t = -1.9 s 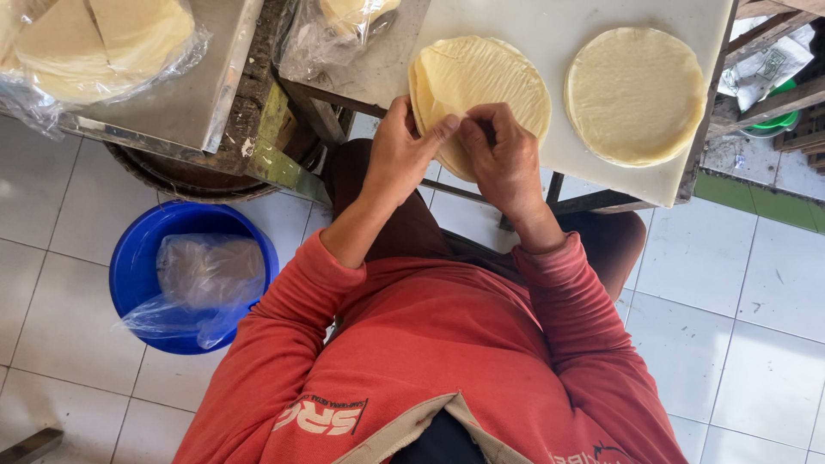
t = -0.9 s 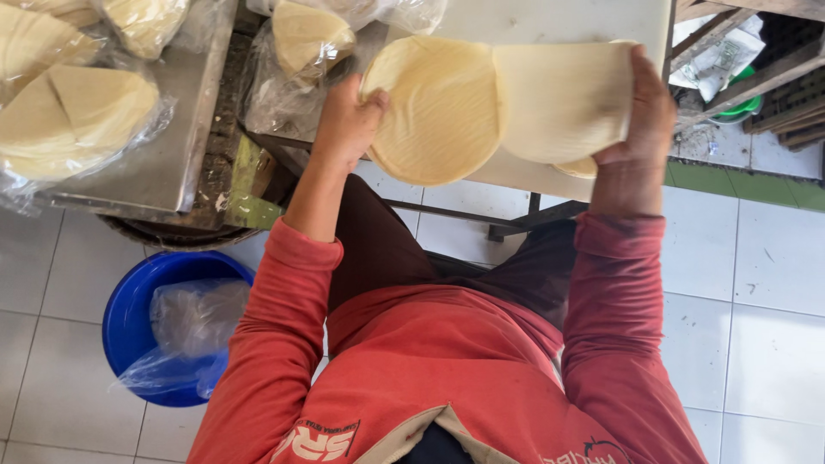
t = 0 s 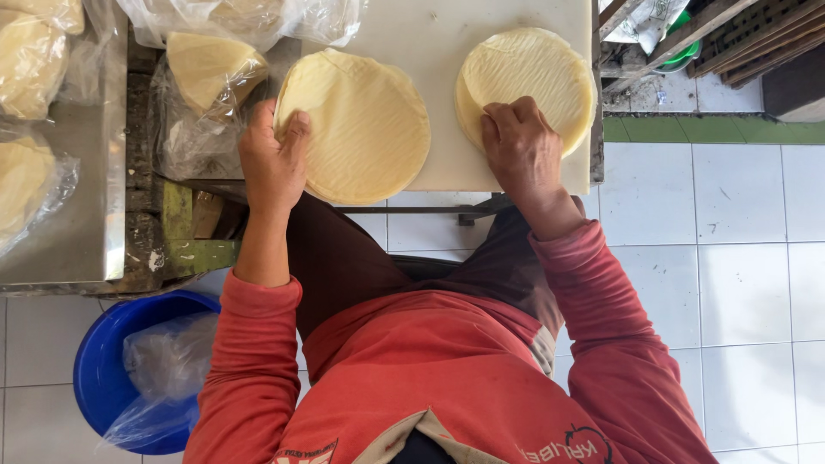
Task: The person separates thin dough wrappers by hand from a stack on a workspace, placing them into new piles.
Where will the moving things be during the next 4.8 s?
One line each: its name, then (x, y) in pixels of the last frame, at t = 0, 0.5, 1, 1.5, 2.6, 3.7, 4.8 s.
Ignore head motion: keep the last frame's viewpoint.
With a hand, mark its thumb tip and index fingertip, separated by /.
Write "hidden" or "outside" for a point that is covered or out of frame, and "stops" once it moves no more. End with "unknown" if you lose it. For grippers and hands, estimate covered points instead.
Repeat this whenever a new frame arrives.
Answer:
stack of round dough wrappers: (353, 126) (358, 127) (358, 127) (358, 125) (378, 127) (363, 122) (361, 125)
thin round dough wrapper: (527, 90) (528, 89) (497, 82) (497, 82) (497, 82) (497, 82) hidden
thin round dough wrapper: (353, 126) (358, 126) (358, 127) (346, 122) (356, 126) (519, 103) (537, 100)
left hand: (307, 110)/(291, 103) (312, 109)/(297, 102) (306, 111)/(304, 110) (301, 161)/(319, 148) (330, 157)/(329, 159) (324, 130)/(310, 105) (325, 130)/(306, 89)
right hand: (485, 117)/(490, 109) (482, 136)/(485, 122) (462, 153)/(463, 139) (332, 177)/(328, 161) (369, 136)/(369, 135) (611, 67)/(598, 50) (532, 159)/(531, 149)

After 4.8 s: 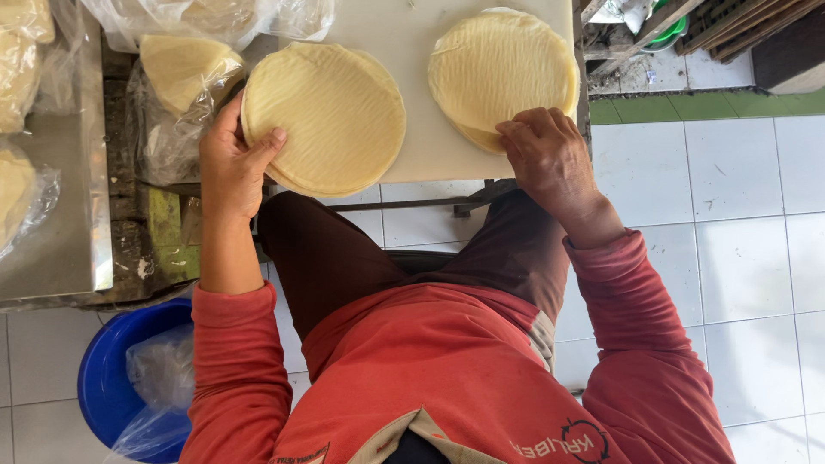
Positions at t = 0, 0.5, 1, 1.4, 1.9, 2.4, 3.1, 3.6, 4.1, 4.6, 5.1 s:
stack of round dough wrappers: (324, 120) (328, 118) (329, 117) (328, 118) (323, 120) (331, 117) (333, 110) (341, 109) (340, 112) (343, 106) (346, 103)
thin round dough wrapper: (503, 79) (505, 79) (506, 78) (505, 78) (507, 81) (510, 58) stops
thin round dough wrapper: (324, 117) (328, 116) (329, 115) (328, 116) (324, 118) (330, 114) (328, 109) (336, 105) (336, 108) (339, 99) (343, 98)
left hand: (285, 128)/(261, 86) (288, 127)/(264, 85) (289, 127)/(266, 85) (289, 128)/(265, 85) (283, 129)/(262, 87) (279, 159)/(282, 141) (303, 166)/(302, 152) (313, 165)/(305, 149) (301, 143)/(290, 134) (308, 148)/(299, 138) (308, 150)/(304, 137)
right hand: (505, 141)/(503, 130) (566, 92)/(578, 98) (571, 85)/(577, 91) (574, 82)/(579, 91) (582, 83)/(585, 91) (352, 165)/(350, 151) (317, 172)/(317, 164) (320, 162)/(322, 159) (324, 165)/(325, 162) (316, 141)/(319, 141) (316, 141)/(320, 141)

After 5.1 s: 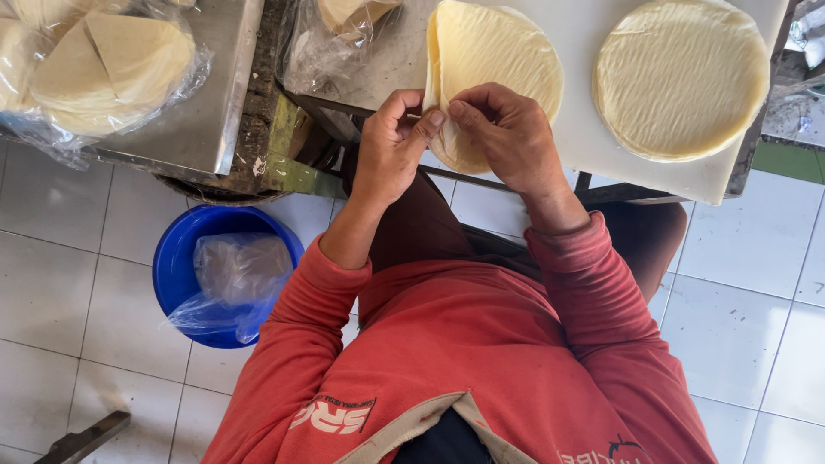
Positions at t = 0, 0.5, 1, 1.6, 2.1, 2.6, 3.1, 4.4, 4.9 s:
stack of round dough wrappers: (495, 77) (493, 79) (498, 75) (500, 78) (496, 88) (501, 84) (515, 73) (460, 82) (467, 83)
thin round dough wrapper: (495, 72) (495, 72) (504, 69) (509, 70) (486, 76) (481, 68) (497, 47) (693, 84) (731, 87)
left hand: (442, 114)/(438, 100) (439, 107)/(436, 99) (438, 102)/(438, 105) (440, 107)/(441, 103) (440, 98)/(445, 95) (440, 96)/(432, 86) (465, 73)/(464, 77) (414, 50)/(395, 34) (427, 55)/(398, 39)
right hand: (455, 106)/(455, 108) (455, 105)/(461, 107) (450, 115)/(456, 105) (453, 119)/(461, 109) (481, 89)/(481, 84) (472, 83)/(465, 86) (476, 72)/(486, 79) (614, 83)/(628, 86) (615, 144)/(630, 134)

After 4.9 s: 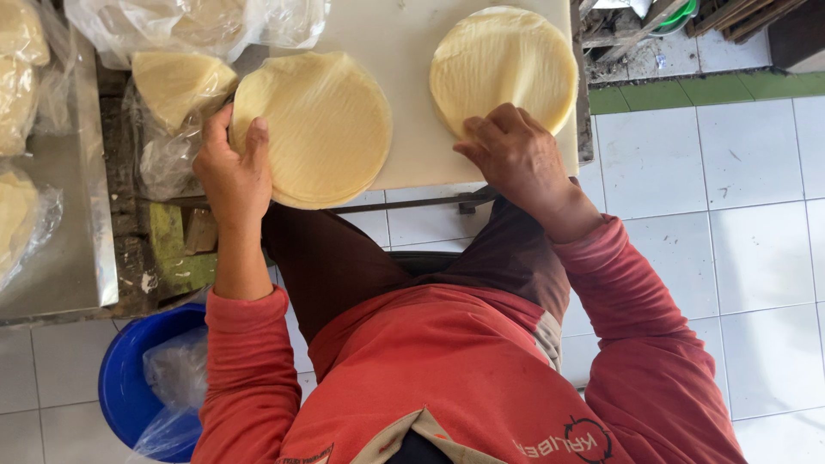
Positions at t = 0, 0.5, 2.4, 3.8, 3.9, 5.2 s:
stack of round dough wrappers: (313, 130) (317, 126) (343, 166) (295, 134) (292, 130) (314, 125)
thin round dough wrapper: (504, 76) (534, 60) (408, 148) stops
thin round dough wrapper: (313, 128) (318, 123) (343, 163) (287, 135) (284, 132) (289, 139)
left hand: (266, 116)/(238, 108) (271, 115)/(244, 107) outside (256, 108)/(239, 81) (248, 104)/(235, 81) (269, 185)/(261, 160)
right hand: (474, 137)/(481, 124) (574, 101)/(584, 100) (622, 133)/(621, 134) (352, 190)/(347, 180) (353, 169)/(351, 161) (283, 200)/(287, 190)

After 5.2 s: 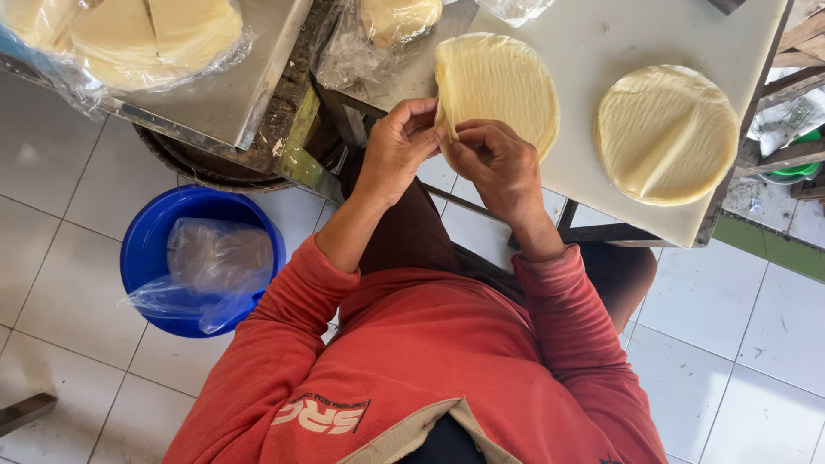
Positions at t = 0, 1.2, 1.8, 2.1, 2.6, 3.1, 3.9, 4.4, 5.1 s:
stack of round dough wrappers: (498, 101) (498, 110) (485, 141) stops
thin round dough wrapper: (495, 98) (489, 98) (495, 95) (505, 108) (575, 101) (774, 134) (688, 152) (691, 163) (671, 156)
thin round dough wrapper: hidden hidden hidden hidden (474, 93) (486, 91) (499, 93) (496, 105) (520, 111)
left hand: (441, 128)/(441, 105) (453, 93)/(425, 54) (460, 81)/(459, 63) (466, 77)/(441, 22) (460, 49)/(456, 50) (456, 54)/(451, 57) (561, 84)/(549, 68) (507, 76)/(475, 36) (610, 240)/(623, 191)
right hand: (454, 146)/(459, 140) (473, 107)/(473, 106) (545, 74)/(536, 73) (547, 71)/(539, 68) (645, 45)/(627, 57) outside (678, 114)/(693, 126) (718, 168)/(717, 168) (698, 181)/(706, 190)

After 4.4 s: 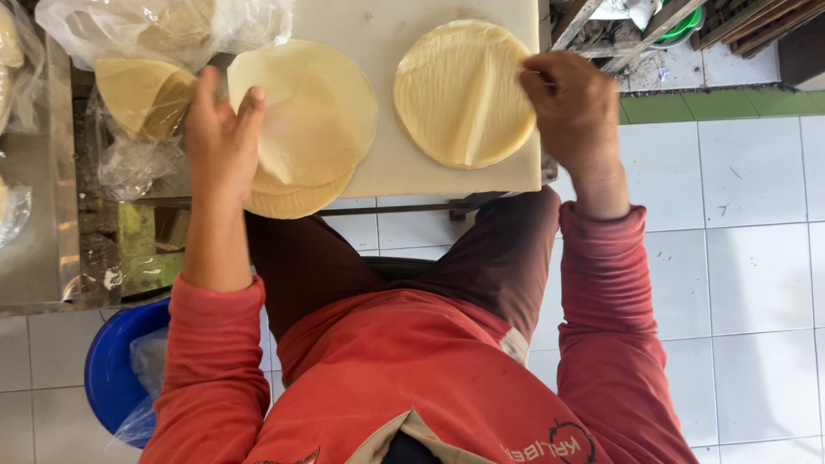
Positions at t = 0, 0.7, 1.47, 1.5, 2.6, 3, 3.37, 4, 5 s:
thin round dough wrapper: (467, 94) (471, 77) (473, 76) (472, 76) (465, 85) (454, 88) (427, 90) stops
thin round dough wrapper: (303, 112) (307, 115) (307, 115) (307, 115) (307, 115) (307, 115) (307, 115) (324, 103) (362, 114)
left hand: (262, 94)/(217, 68) (464, 193)/(454, 137) (465, 195)/(454, 142) (465, 195)/(454, 142) (466, 194)/(455, 143) (467, 198)/(456, 144) (469, 199)/(459, 148) (291, 88)/(251, 75) (363, 55)/(357, 29)
right hand: (513, 76)/(516, 75) (531, 86)/(541, 91) (480, 158)/(485, 147) (481, 157)/(486, 147) (538, 119)/(539, 116) (528, 66)/(538, 66) (471, 113)/(473, 73) (445, 140)/(447, 115) (414, 74)/(381, 14)

